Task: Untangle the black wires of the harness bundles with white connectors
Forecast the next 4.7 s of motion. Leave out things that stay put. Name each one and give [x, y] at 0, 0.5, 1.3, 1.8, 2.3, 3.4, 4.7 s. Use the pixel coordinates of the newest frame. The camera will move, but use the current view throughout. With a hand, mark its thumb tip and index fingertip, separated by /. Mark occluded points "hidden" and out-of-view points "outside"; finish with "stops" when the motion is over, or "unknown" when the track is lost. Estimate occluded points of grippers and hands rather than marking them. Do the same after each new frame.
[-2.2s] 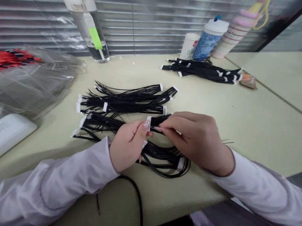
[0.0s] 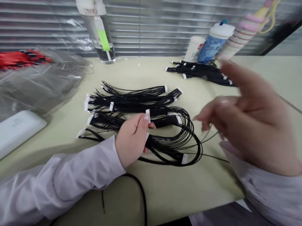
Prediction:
black wire harness with white connectors: [176, 133] [175, 142] [175, 146] [174, 137] [169, 126] [172, 129] [176, 147]
left hand: [147, 115]/[151, 127] [152, 121]/[155, 132] [155, 126]/[157, 137] [148, 115]/[151, 128] [142, 109]/[145, 119] [143, 111]/[148, 122] [154, 123]/[157, 138]
right hand: [211, 103]/[207, 81] [177, 127]/[179, 135] [170, 129]/[171, 137] [182, 126]/[186, 113] [182, 141]/[188, 149] [254, 94]/[250, 71] [180, 130]/[172, 130]

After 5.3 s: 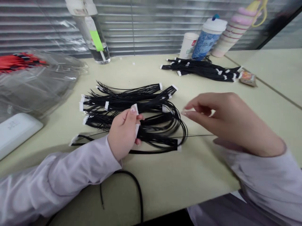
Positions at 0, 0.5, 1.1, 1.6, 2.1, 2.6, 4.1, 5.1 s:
black wire harness with white connectors: [163, 122] [158, 118] [158, 117] [162, 123] [165, 139] [166, 141] [211, 66] hidden
black wire harness with white connectors and thick strand: [139, 144] [139, 144] [139, 144] [139, 144] [139, 144] [139, 144] [139, 144] [127, 112]
left hand: [137, 107]/[142, 120] [130, 103]/[135, 113] [130, 103]/[133, 112] [133, 105]/[139, 117] [145, 119]/[149, 130] [148, 122]/[150, 134] [121, 143]/[126, 132] [133, 113]/[131, 103]
right hand: [184, 119]/[183, 117] [190, 124]/[187, 121] [192, 127]/[189, 132] [235, 84]/[234, 79] [169, 122]/[168, 127] [169, 123]/[169, 130] [204, 59]/[210, 52] unknown

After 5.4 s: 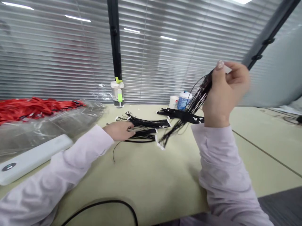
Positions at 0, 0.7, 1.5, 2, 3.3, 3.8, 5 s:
black wire harness with white connectors: [190, 110] [164, 147] [160, 159] [144, 141] [150, 132] [144, 125] [156, 116]
right hand: [221, 64]/[220, 66] [162, 97]/[158, 99] [145, 108]/[148, 108] [147, 136]/[141, 133] [152, 126]/[147, 124] [147, 135]/[151, 127] [184, 96]/[185, 86]

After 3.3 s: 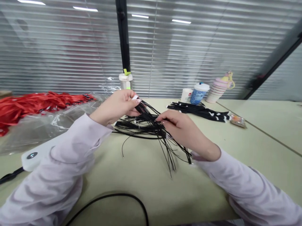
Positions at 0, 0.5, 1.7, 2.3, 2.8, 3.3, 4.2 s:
black wire harness with white connectors: [160, 129] [154, 121] [167, 111] [215, 89] [171, 141] [160, 154] [159, 146]
left hand: [144, 102]/[140, 104] [142, 100]/[143, 104] [151, 119]/[154, 118] [180, 100]/[182, 105] [150, 138]/[150, 135] [145, 127]/[145, 140] [139, 126]/[142, 135]
right hand: [163, 122]/[157, 120] [157, 131]/[161, 123] [202, 88]/[204, 75] unknown

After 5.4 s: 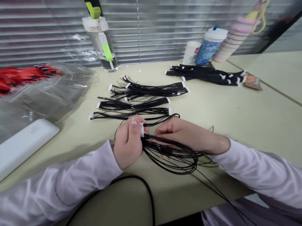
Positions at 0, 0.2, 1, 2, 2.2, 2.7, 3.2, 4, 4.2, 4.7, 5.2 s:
black wire harness with white connectors: [170, 154] [169, 153] [171, 146] [169, 149] [169, 149] [169, 149] [169, 149] [168, 149] [168, 146] [168, 138] [172, 150]
left hand: [135, 118]/[146, 126] [136, 118]/[147, 126] [138, 110]/[144, 123] [143, 111]/[146, 126] [144, 111]/[146, 128] [147, 113]/[148, 129] [147, 112]/[148, 130] [148, 113]/[148, 130] [147, 114]/[148, 127] [139, 111]/[143, 120] [146, 116]/[150, 125]
right hand: [153, 139]/[164, 149] [153, 146]/[169, 147] [192, 112]/[193, 115] [170, 126]/[169, 131] [169, 127]/[169, 132] [173, 126]/[171, 132] [172, 126]/[170, 131] [162, 124]/[162, 127] [167, 122]/[168, 118] [181, 131]/[190, 139] [159, 139]/[168, 145]

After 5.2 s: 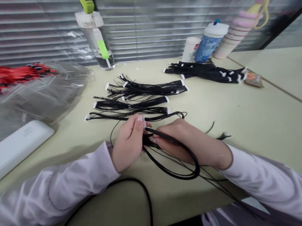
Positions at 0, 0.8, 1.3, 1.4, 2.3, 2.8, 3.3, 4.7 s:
right hand: [157, 140]/[166, 147] [186, 119]/[187, 122] [173, 120]/[170, 120] [167, 123]/[169, 128] [161, 123]/[161, 127] [159, 122]/[162, 128] [165, 120]/[164, 106] [154, 141]/[170, 146]

